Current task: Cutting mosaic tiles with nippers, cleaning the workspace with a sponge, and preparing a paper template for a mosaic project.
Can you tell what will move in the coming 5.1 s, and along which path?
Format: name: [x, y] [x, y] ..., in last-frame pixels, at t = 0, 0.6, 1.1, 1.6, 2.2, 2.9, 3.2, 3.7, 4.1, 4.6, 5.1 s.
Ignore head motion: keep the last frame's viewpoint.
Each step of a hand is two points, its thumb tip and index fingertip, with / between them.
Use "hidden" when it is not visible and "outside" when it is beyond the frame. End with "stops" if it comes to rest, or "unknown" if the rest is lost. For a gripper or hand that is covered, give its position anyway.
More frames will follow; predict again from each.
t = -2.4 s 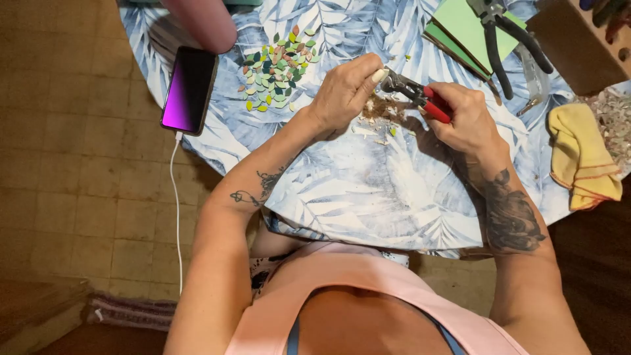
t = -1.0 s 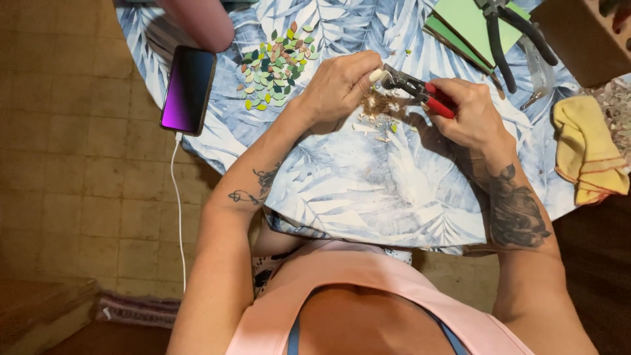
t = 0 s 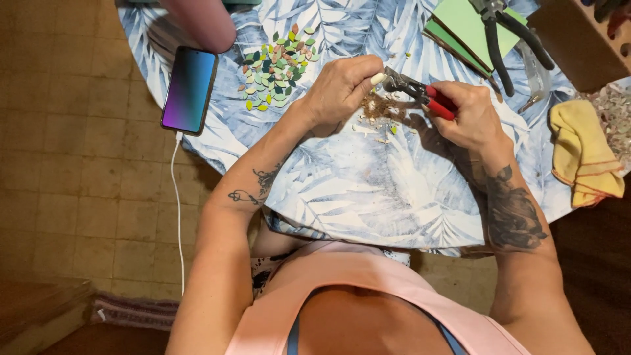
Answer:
left hand: [378, 75]/[368, 85] [372, 77]/[371, 81] [378, 72]/[368, 84] [367, 84]/[366, 88] [368, 84]/[361, 89] [375, 79]/[363, 85] [368, 84]/[365, 88] [383, 81]/[373, 90] [389, 73]/[374, 84] [389, 70]/[383, 82] [389, 70]/[382, 83]

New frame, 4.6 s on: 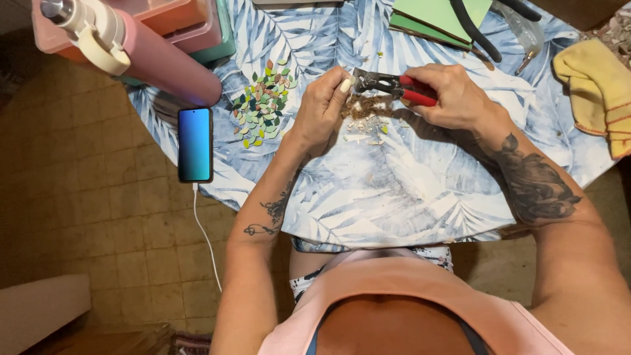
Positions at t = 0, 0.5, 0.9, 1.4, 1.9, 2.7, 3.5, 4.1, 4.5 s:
right hand: [412, 105]/[403, 77] [414, 102]/[404, 78] [414, 105]/[404, 84] [413, 104]/[404, 82] [417, 107]/[405, 78] [424, 104]/[414, 94] [424, 102]/[415, 93] [414, 99]/[409, 83] [414, 98]/[409, 82]

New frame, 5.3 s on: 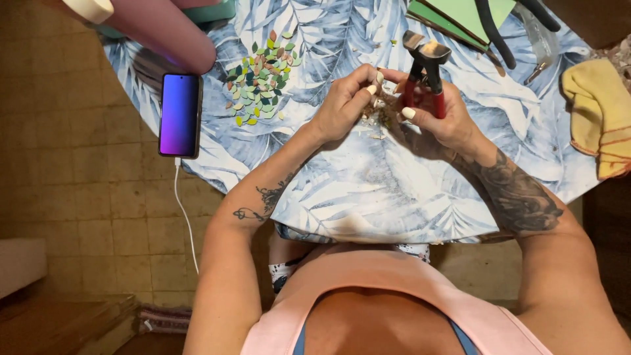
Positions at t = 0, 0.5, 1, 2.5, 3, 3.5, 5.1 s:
red-handled tile nippers: [425, 71] [421, 78] [449, 76] hidden hidden hidden [494, 21]
yellow cloth: [597, 113] [597, 113] [597, 113] [597, 113] [597, 113] [595, 77] [560, 117]
left hand: [370, 90]/[375, 96] [378, 78]/[383, 91] [261, 82]/[268, 80] [382, 42]/[402, 22] [367, 102]/[397, 43] [437, 91]/[458, 73] unknown
right hand: [405, 111]/[393, 86] [402, 113]/[388, 73] [428, 116]/[414, 77] unknown

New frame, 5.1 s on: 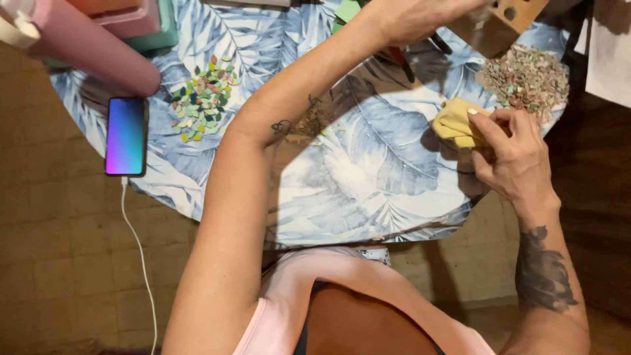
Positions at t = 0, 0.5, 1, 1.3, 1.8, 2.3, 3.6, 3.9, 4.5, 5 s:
yellow cloth: [463, 124] [352, 209] [278, 214] [233, 153] [270, 135] [286, 99] [336, 70] [353, 83] [369, 99] [303, 128]
right hand: [480, 150]/[476, 115] [371, 230]/[341, 214] [281, 231]/[263, 224] [231, 167]/[220, 148] [267, 160]/[253, 135] [272, 108]/[272, 84] [329, 80]/[327, 55] [336, 86]/[350, 65] [367, 78]/[360, 70] [310, 150]/[294, 125]

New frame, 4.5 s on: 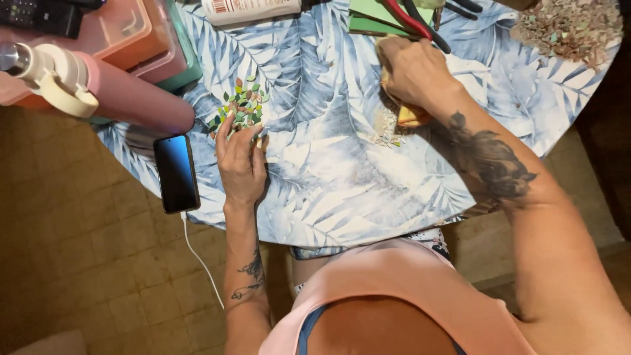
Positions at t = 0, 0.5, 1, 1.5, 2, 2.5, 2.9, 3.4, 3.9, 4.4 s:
red-handled tile nippers: [402, 12] [402, 12] [402, 12] [402, 12] [402, 15] [399, 13] [419, 19] [411, 10] [403, 2] [395, 8]
yellow cloth: [404, 87] [348, 131] [361, 128] [463, 82] [404, 81] [448, 84] [427, 146] [490, 67] [474, 73] [493, 36]
stack of green tiles: [389, 16] [389, 16] [389, 16] [389, 16] [402, 15] [395, 17] [399, 1] [393, 2] [389, 2] [381, 8]
black-handled pliers: [439, 16] [439, 16] [439, 16] [439, 16] [436, 11] [433, 13] [444, 12] [434, 13] [426, 14] [409, 27]
left hand: [252, 142]/[260, 127] [250, 140]/[254, 125] [249, 141]/[252, 125] [378, 68]/[382, 42] [396, 34]/outside [389, 32]/outside [410, 38]/outside unknown
right hand: [395, 66]/[386, 59] [355, 151]/[334, 131] [344, 141]/[332, 126] [448, 91]/[441, 68] [398, 97]/[385, 72] [434, 88]/[434, 61] [426, 158]/[408, 152] [472, 84]/[464, 64] [470, 84]/[454, 73] [487, 48]/[480, 28]

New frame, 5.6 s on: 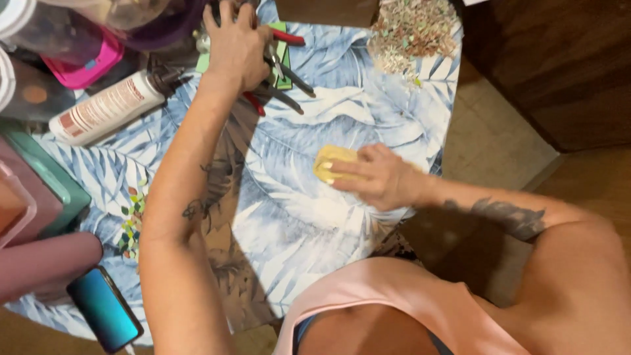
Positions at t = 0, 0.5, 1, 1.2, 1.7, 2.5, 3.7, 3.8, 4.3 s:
red-handled tile nippers: [254, 64] hidden hidden hidden hidden [239, 137] stops
yellow cloth: [345, 168] [370, 82] [357, 138] [296, 214] [272, 240] [374, 116] [373, 103] [372, 101] [387, 132]
stack of green tiles: [246, 59] hidden hidden hidden hidden [213, 99] stops
black-handled pliers: [278, 77] hidden hidden hidden hidden [305, 60] stops
right hand: [354, 181]/[338, 177] [382, 88]/[363, 79] [352, 133]/[343, 120] [306, 224]/[291, 214] [295, 238]/[264, 242] [390, 118]/[364, 107] [380, 116]/[361, 106] [382, 118]/[360, 105] [269, 54]/[257, 27]

